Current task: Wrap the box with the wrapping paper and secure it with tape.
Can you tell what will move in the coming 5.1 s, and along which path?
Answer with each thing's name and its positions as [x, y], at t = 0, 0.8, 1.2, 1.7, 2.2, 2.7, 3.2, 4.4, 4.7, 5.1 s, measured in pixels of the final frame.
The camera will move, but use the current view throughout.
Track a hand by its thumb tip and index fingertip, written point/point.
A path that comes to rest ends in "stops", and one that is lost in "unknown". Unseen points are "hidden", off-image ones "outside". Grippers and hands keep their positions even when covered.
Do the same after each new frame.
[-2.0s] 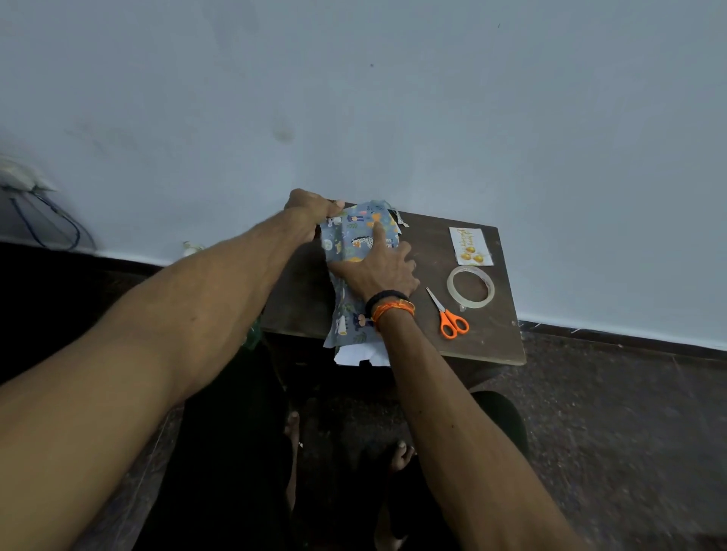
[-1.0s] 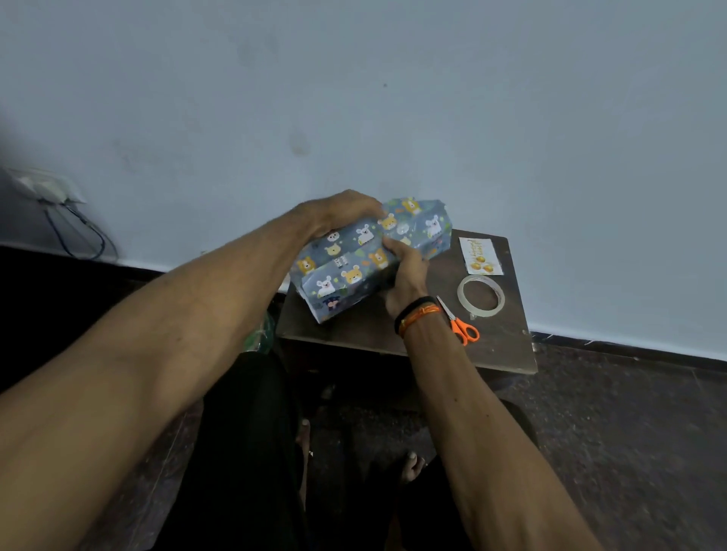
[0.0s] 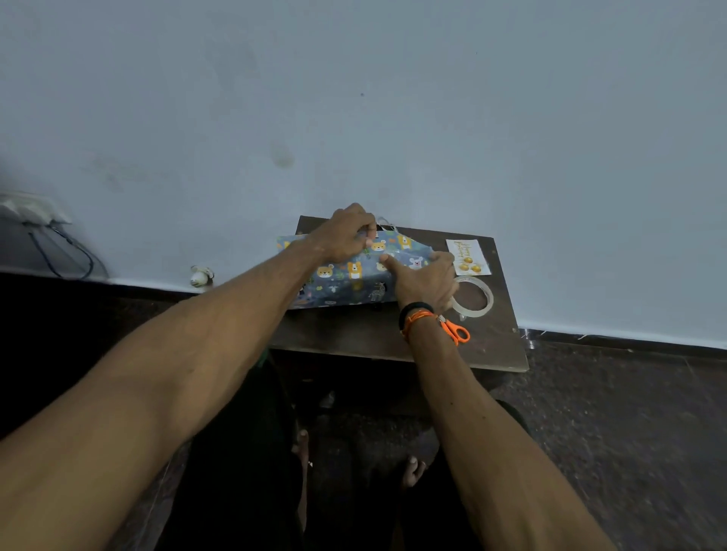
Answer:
left hand: [366, 243]/[369, 243] [386, 251]/[367, 255] [385, 255]/[360, 255] [369, 258]/[359, 257] [363, 254]/[359, 253] [345, 262]/[346, 261] [342, 272]/[346, 249] [349, 255]/[348, 255] [369, 261]/[379, 253] [380, 253]/[385, 246]
right hand: [382, 252]/[430, 257] [403, 246]/[421, 262] [401, 245]/[419, 260] [407, 242]/[418, 257] [359, 284]/[366, 275] [362, 275]/[361, 266] [372, 283]/[370, 257] [383, 279]/[388, 232] [418, 263]/[417, 231] [476, 309]/[464, 296]

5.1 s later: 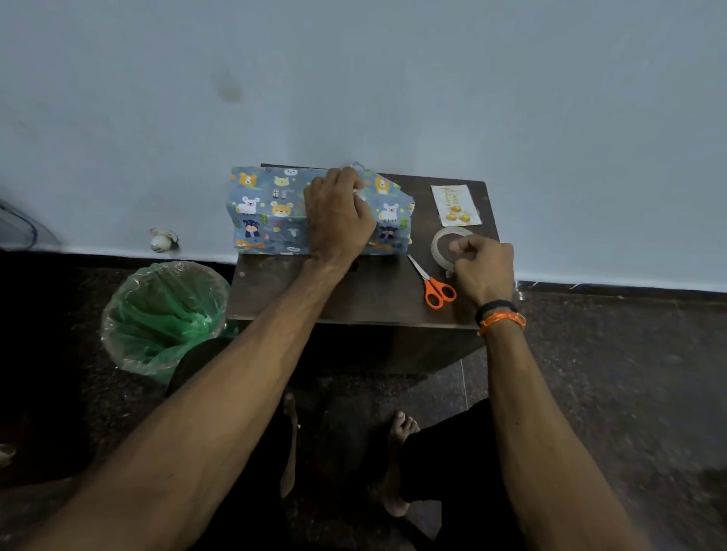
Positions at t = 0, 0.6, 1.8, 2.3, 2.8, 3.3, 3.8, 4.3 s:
roll of clear tape: [454, 249] [458, 241] [428, 257] [422, 257] [420, 263] stops
left hand: [351, 203]/[356, 194] [378, 214]/[389, 204] [432, 226]/[430, 229] [431, 214]/[431, 218] [424, 258]/[440, 226] [431, 274]/[444, 219] [430, 237]/[433, 227] [430, 217]/[435, 215]
right hand: [463, 264]/[451, 249] [466, 261]/[457, 251] [434, 255]/[431, 250] [430, 250]/[423, 252] [429, 247]/[426, 259] [423, 259]/[419, 262] [422, 254]/[415, 260] [426, 252]/[420, 260]

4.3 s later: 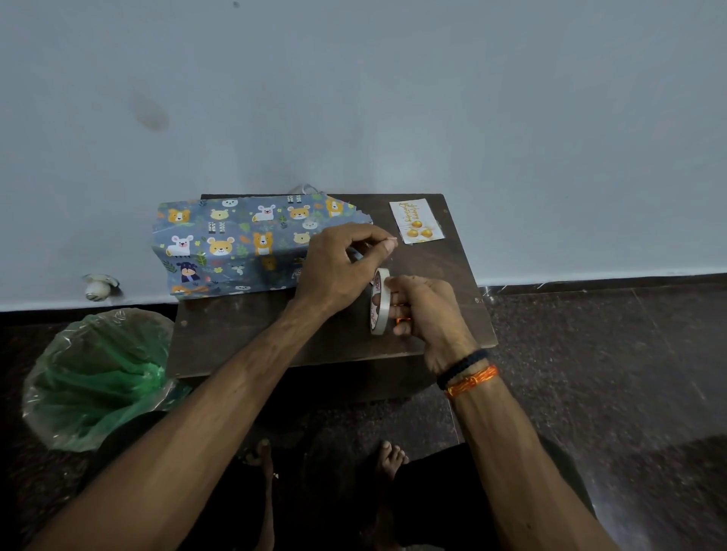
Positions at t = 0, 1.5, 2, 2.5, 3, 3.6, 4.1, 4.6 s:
orange-handled scissors: [401, 319] [397, 314] [407, 309] [414, 287] [426, 292] [423, 288] [423, 288] [429, 300]
left hand: [388, 240]/[394, 237] [391, 307]/[400, 244] [383, 306]/[393, 243] [380, 305]/[391, 241] [381, 305]/[392, 241] [388, 311]/[405, 245] [389, 311]/[407, 246] [385, 308]/[397, 240]
right hand: [388, 278]/[383, 287] [403, 316]/[421, 316] [402, 320]/[433, 316] [403, 294]/[422, 321] [427, 313]/[443, 314] [420, 307]/[445, 308] [431, 304]/[446, 308] [440, 313]/[451, 327]

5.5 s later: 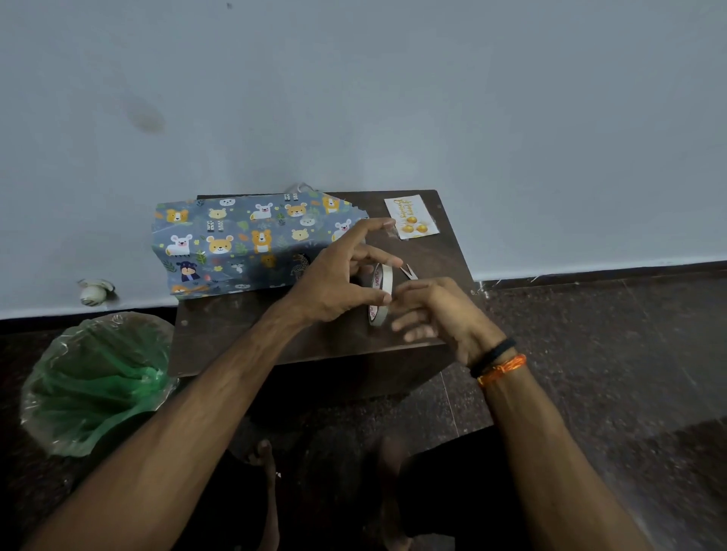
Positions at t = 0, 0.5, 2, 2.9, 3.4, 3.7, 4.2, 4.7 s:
roll of clear tape: [381, 294] [375, 297] [388, 276] [390, 295] [389, 301] stops
small strip of clear tape: [391, 228] [378, 232] [368, 233] [380, 237] [384, 240] [387, 241] [385, 234] [326, 199]
left hand: [389, 302]/[390, 227] [380, 274]/[381, 229] [389, 251]/[367, 227] [363, 256]/[382, 238] [364, 263]/[388, 244] [366, 265]/[391, 243] [344, 234]/[360, 210] [295, 217]/[285, 214]
right hand: [393, 303]/[386, 301] [369, 290]/[362, 286] [396, 266]/[383, 275] [422, 282]/[409, 296] [432, 267]/[423, 270] [391, 256]/[390, 253] [393, 247]/[391, 248] [329, 200]/[339, 206]

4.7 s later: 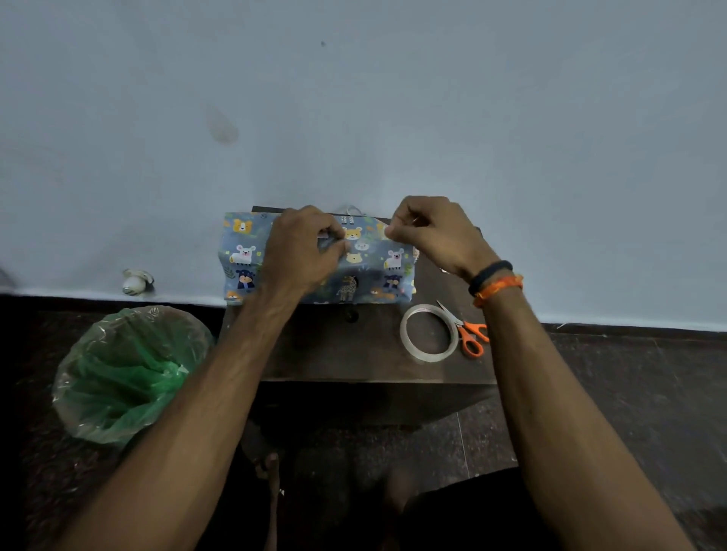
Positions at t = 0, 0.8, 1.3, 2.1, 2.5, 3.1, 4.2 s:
roll of clear tape: [428, 333] [428, 333] [428, 333] [428, 333] [428, 333] [428, 333] [436, 313]
small strip of clear tape: [386, 227] [369, 232] [363, 238] [362, 243] hidden hidden hidden
left hand: [352, 240]/[342, 235] [349, 237]/[341, 234] [348, 237]/[341, 233] [348, 239]/[341, 236] [349, 241]/[343, 241] [401, 281]/[418, 285] [440, 330]/[438, 326]
right hand: [389, 228]/[398, 235] [374, 232]/[382, 233] [364, 242]/[377, 235] [360, 242]/[382, 222] [390, 203]/[407, 211] [468, 353]/[436, 341] [485, 334]/[480, 333]

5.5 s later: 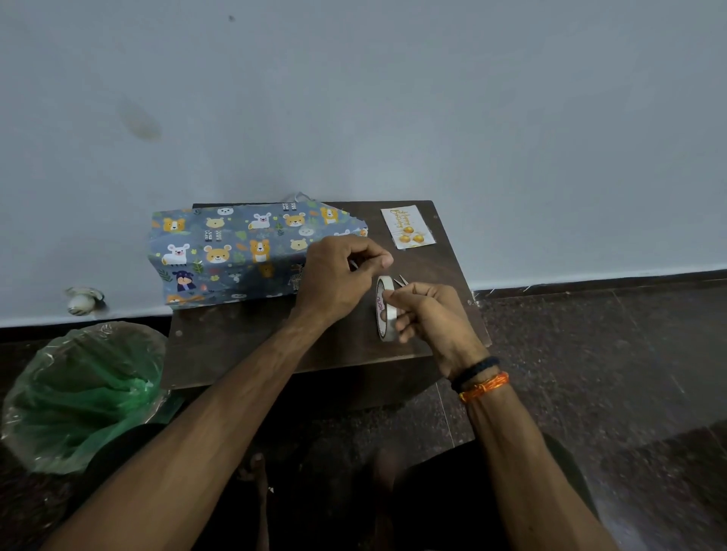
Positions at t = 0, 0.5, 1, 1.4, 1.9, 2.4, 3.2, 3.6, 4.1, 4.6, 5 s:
orange-handled scissors: [407, 286] [407, 286] [407, 286] [407, 286] [417, 295] [424, 302] [424, 308] [432, 279] [432, 292] stops
left hand: [387, 254]/[387, 251] [382, 276]/[395, 256] [383, 241]/[390, 243] [371, 290]/[392, 248] [394, 304]/[402, 246] [402, 298]/[407, 246] [403, 299]/[409, 244] [403, 300]/[408, 243] [404, 300]/[412, 243] [408, 310]/[422, 251] [408, 308]/[422, 248]
right hand: [384, 295]/[388, 305] [387, 283]/[390, 299] [380, 281]/[380, 301] [387, 281]/[388, 299] [395, 279]/[388, 296] [435, 311]/[447, 309] [424, 314]/[446, 314] [414, 286]/[431, 316] [425, 314]/[445, 318] [429, 308]/[449, 314] [434, 313]/[446, 319]

